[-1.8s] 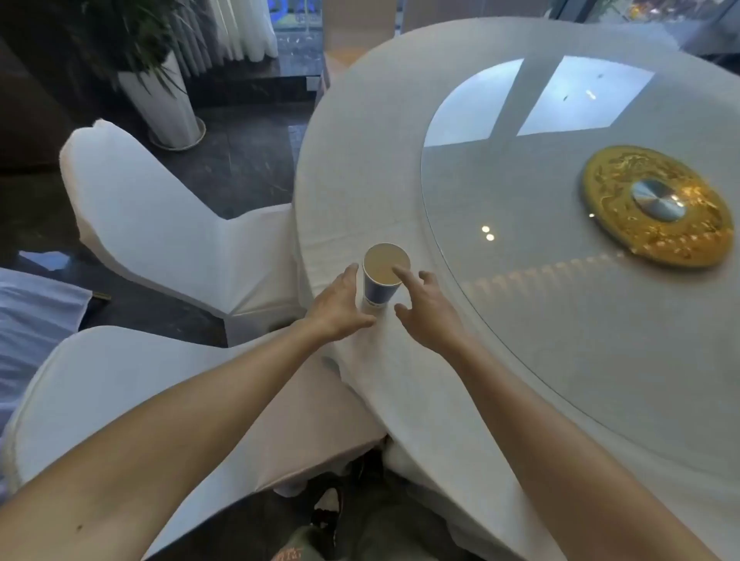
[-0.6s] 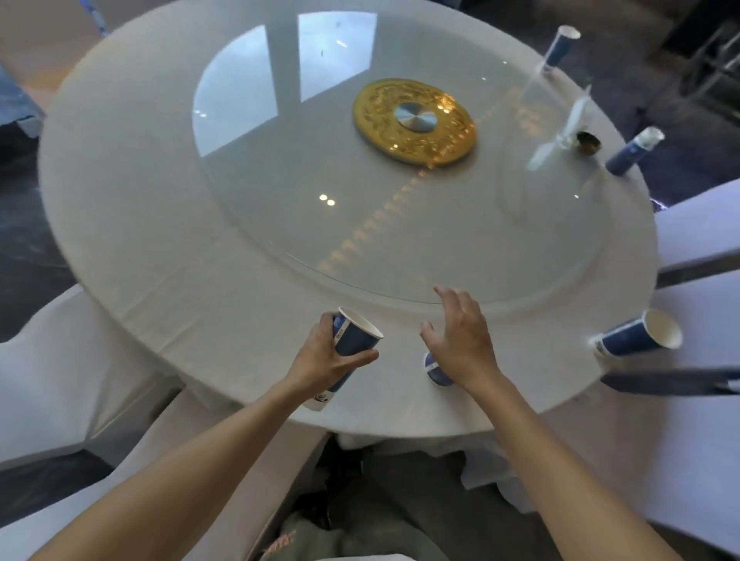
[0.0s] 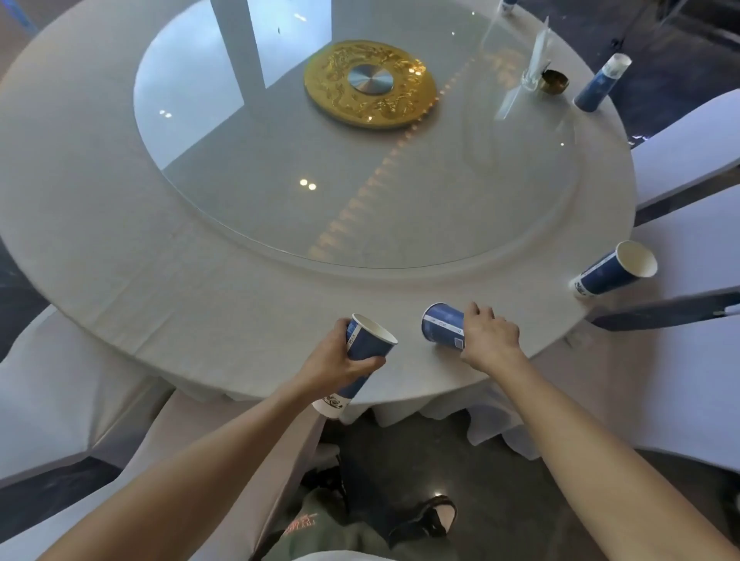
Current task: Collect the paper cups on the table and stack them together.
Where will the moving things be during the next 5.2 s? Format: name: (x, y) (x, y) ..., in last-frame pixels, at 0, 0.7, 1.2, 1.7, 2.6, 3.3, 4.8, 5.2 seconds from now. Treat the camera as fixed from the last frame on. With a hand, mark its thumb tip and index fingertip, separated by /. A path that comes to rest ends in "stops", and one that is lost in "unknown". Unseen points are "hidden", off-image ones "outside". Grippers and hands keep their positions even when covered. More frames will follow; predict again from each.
blue paper cup: (358, 360) (531, 394) (608, 410) (622, 395) (591, 372) (688, 377) (618, 378) (693, 360)
blue paper cup: (450, 327) (635, 345) (650, 392) (627, 374) (594, 353) (674, 365) (608, 375) (679, 354)
blue paper cup: (613, 271) (613, 271) (613, 271) (613, 271) (607, 270) (681, 346) (604, 372) (667, 348)
crumpled white tissue: (578, 338) (578, 338) (578, 338) (578, 338) (578, 338) hidden hidden (683, 332)
left hand: (380, 360)/(361, 328) (558, 410)/(532, 357) (631, 432)/(600, 373) (647, 407)/(617, 361) (616, 379)/(581, 352) (711, 389)/(662, 358) (633, 389)/(602, 369) (714, 371)/(673, 348)
right hand: (464, 346)/(474, 316) (608, 378)/(606, 346) (667, 412)/(658, 365) (638, 368)/(631, 347) (628, 283)/(617, 241) (720, 353)/(687, 319) (611, 358)/(599, 355) (692, 332)/(683, 330)

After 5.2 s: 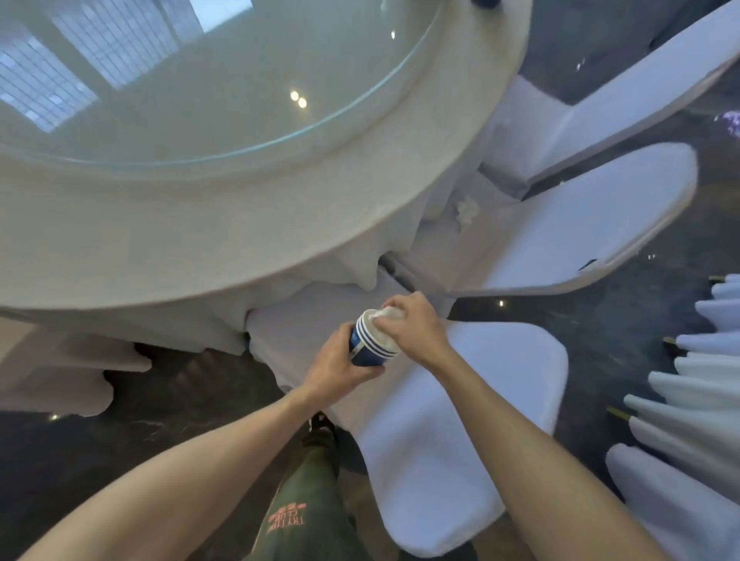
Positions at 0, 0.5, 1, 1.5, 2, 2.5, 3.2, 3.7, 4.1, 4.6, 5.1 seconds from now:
blue paper cup: (363, 349) (461, 388) (534, 345) (511, 242) (509, 195) (501, 207) (467, 229) (499, 190) (560, 118) (675, 59) (636, 56)
blue paper cup: (370, 340) (468, 373) (544, 329) (516, 231) (512, 183) (499, 196) (466, 220) (501, 180) (564, 107) (676, 47) (636, 46)
blue paper cup: (378, 332) (478, 360) (552, 316) (520, 221) (514, 173) (496, 188) (465, 213) (502, 173) (567, 100) (677, 40) (635, 38)
crumpled white tissue: (466, 211) (466, 211) (466, 211) (466, 211) (466, 211) (466, 211) (479, 236) (508, 165) (564, 91) hidden hidden
left hand: (385, 370)/(367, 331) (503, 416)/(464, 360) (570, 369)/(530, 313) (547, 252)/(496, 227) (546, 193)/(491, 185) (530, 198)/(481, 202) (489, 218)/(453, 228) (525, 187)/(483, 186) (598, 120)/(544, 111) (707, 59)/(656, 46) (669, 48)/(614, 50)
right hand: (374, 314)/(380, 311) (504, 381)/(504, 413) (610, 325)/(582, 320) (587, 203)/(570, 167) (549, 172)/(528, 125) (519, 190)/(483, 166) (487, 233)/(479, 231) (508, 159)/(518, 158) (578, 90)/(574, 97) (709, 12)/(694, 40) outside/(625, 7)

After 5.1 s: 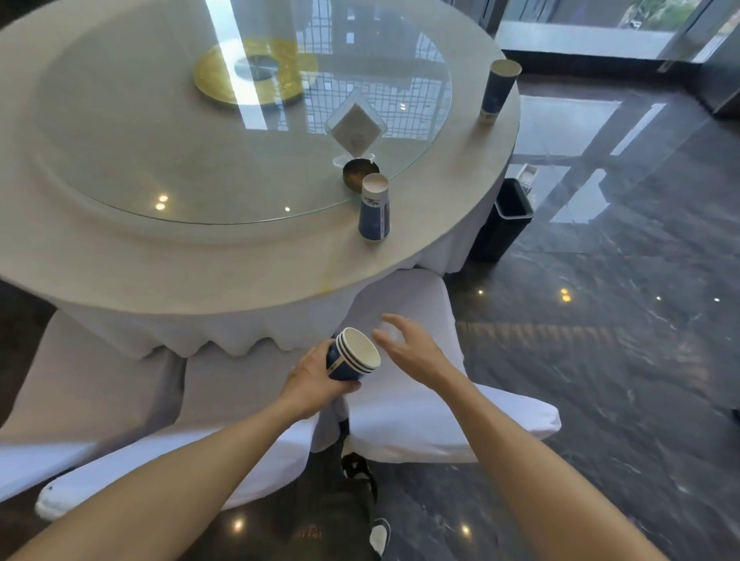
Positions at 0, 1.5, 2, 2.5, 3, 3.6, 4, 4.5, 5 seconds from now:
blue paper cup: (342, 363) (356, 352) (359, 317) (370, 307) (425, 321) (557, 317) (557, 283) (519, 247) (450, 247)
blue paper cup: (351, 355) (363, 346) (365, 311) (376, 298) (431, 311) (561, 306) (559, 273) (516, 234) (445, 238)
blue paper cup: (360, 348) (368, 341) (371, 305) (380, 289) (438, 301) (576, 294) (571, 263) (521, 223) (438, 231)
crumpled white tissue: hidden (391, 361) (385, 301) (396, 297) hidden hidden hidden hidden hidden
left hand: (365, 383)/(345, 343) (368, 361)/(353, 341) (376, 331)/(354, 306) (395, 319)/(370, 294) (457, 335)/(429, 302) (595, 324)/(553, 291) (590, 288)/(551, 264) (547, 243)/(509, 230) (468, 232)/(426, 236)
right hand: (376, 329)/(383, 317) (401, 355)/(394, 355) (389, 298)/(385, 293) (397, 296)/(381, 297) (466, 332)/(441, 325) (587, 315)/(575, 266) (584, 278)/(564, 245) (536, 237)/(511, 205) (447, 212)/(413, 189)

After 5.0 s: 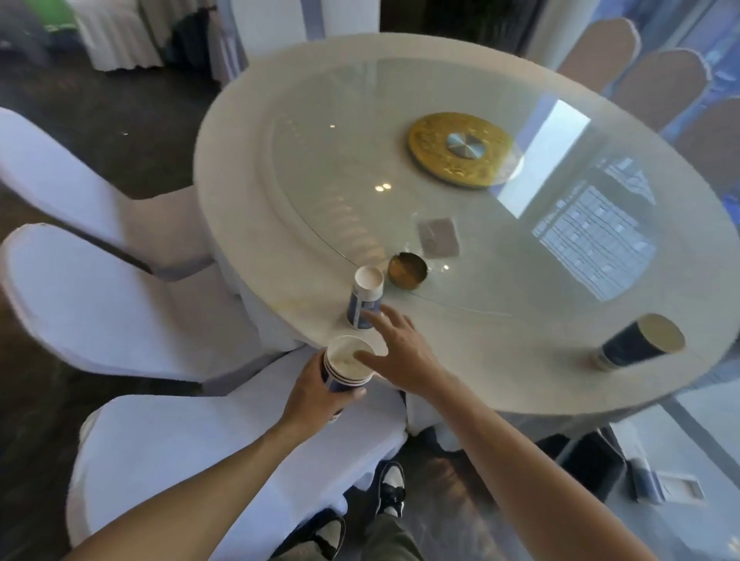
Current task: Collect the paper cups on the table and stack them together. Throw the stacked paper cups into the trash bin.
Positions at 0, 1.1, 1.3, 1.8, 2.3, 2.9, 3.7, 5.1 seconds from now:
blue paper cup: (340, 382) (343, 323) (361, 311) (438, 309) (563, 348) (645, 400) (608, 307) outside
blue paper cup: (346, 370) (340, 301) (355, 285) (427, 279) (553, 315) (646, 390) (608, 298) outside
blue paper cup: (349, 359) (339, 288) (353, 273) (424, 268) (552, 304) (647, 379) (607, 289) outside
blue paper cup: (365, 298) (393, 300) (420, 314) (492, 381) (567, 432) (630, 434) (603, 336) outside
blue paper cup: (638, 342) (638, 342) (638, 342) (638, 342) (638, 342) (638, 342) (636, 336) outside
left hand: (365, 390)/(342, 352) (363, 313)/(328, 298) (378, 295)/(345, 284) (457, 286)/(425, 275) (593, 336)/(540, 314) (690, 425)/(622, 369) (633, 319)/(594, 287) outside
right hand: (357, 350)/(363, 303) (406, 298)/(419, 290) (435, 321)/(446, 317) (503, 411)/(505, 388) (584, 476)/(586, 440) (641, 473)/(636, 436) (640, 353)/(683, 336) outside

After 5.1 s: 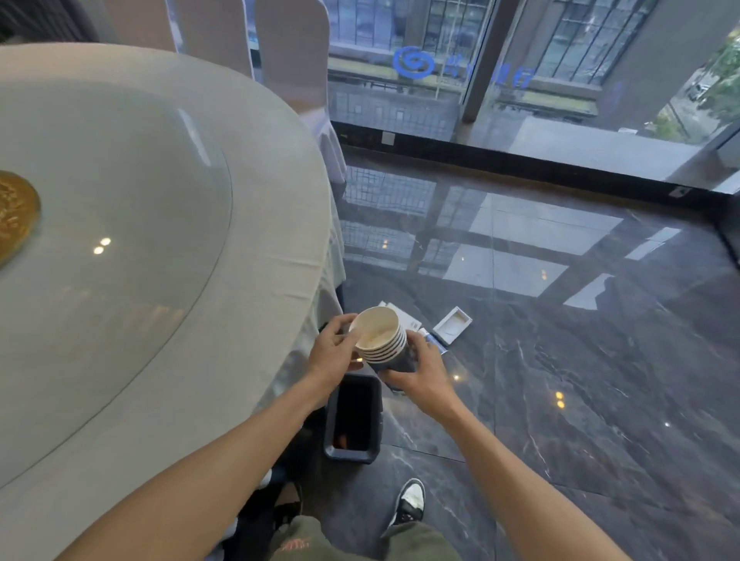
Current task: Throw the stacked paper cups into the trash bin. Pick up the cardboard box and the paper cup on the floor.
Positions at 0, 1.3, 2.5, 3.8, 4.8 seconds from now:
blue paper cup: (383, 345) (358, 436) hidden hidden hidden
blue paper cup: (379, 337) (358, 435) hidden hidden hidden
blue paper cup: (376, 327) (357, 434) hidden hidden hidden
blue paper cup: (385, 352) (358, 436) hidden hidden hidden
blue paper cup: (392, 363) (358, 442) hidden hidden hidden
left hand: (359, 329)/(362, 322) (348, 444)/(352, 441) (433, 346)/(415, 317) (478, 278)/(463, 241) (419, 327)/(417, 305)
right hand: (370, 375)/(393, 336) (366, 436)/(365, 435) (459, 361)/(461, 333) (515, 266)/(510, 233) (456, 322)/(446, 305)

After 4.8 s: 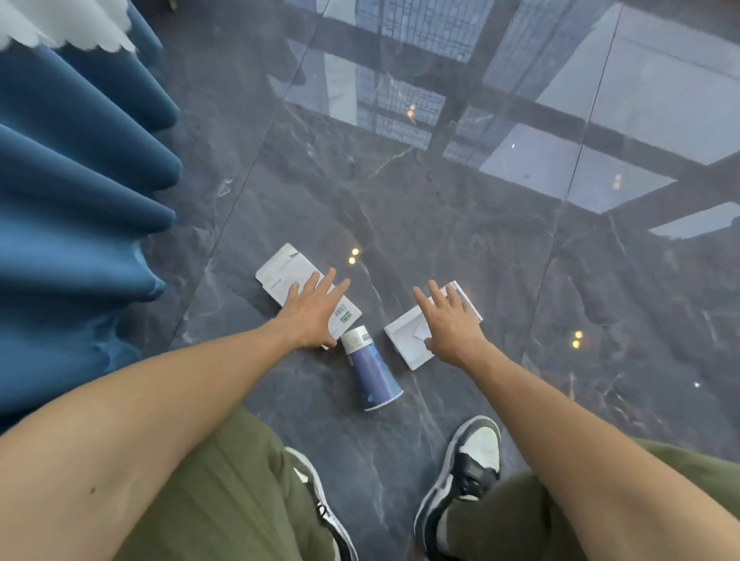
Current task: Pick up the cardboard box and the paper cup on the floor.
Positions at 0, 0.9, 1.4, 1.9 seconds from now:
white cardboard box with flap: (306, 290) (296, 309) (342, 292) (351, 324)
white cardboard box tray: (428, 327) (427, 322) (387, 281) (367, 271)
left hand: (332, 341)/(343, 277) (334, 315)/(314, 281) (360, 263)/(338, 260) (365, 256)/(350, 256)
right hand: (434, 336)/(421, 287) (447, 305)/(450, 309) (406, 270)/(412, 283) (412, 267)/(405, 283)

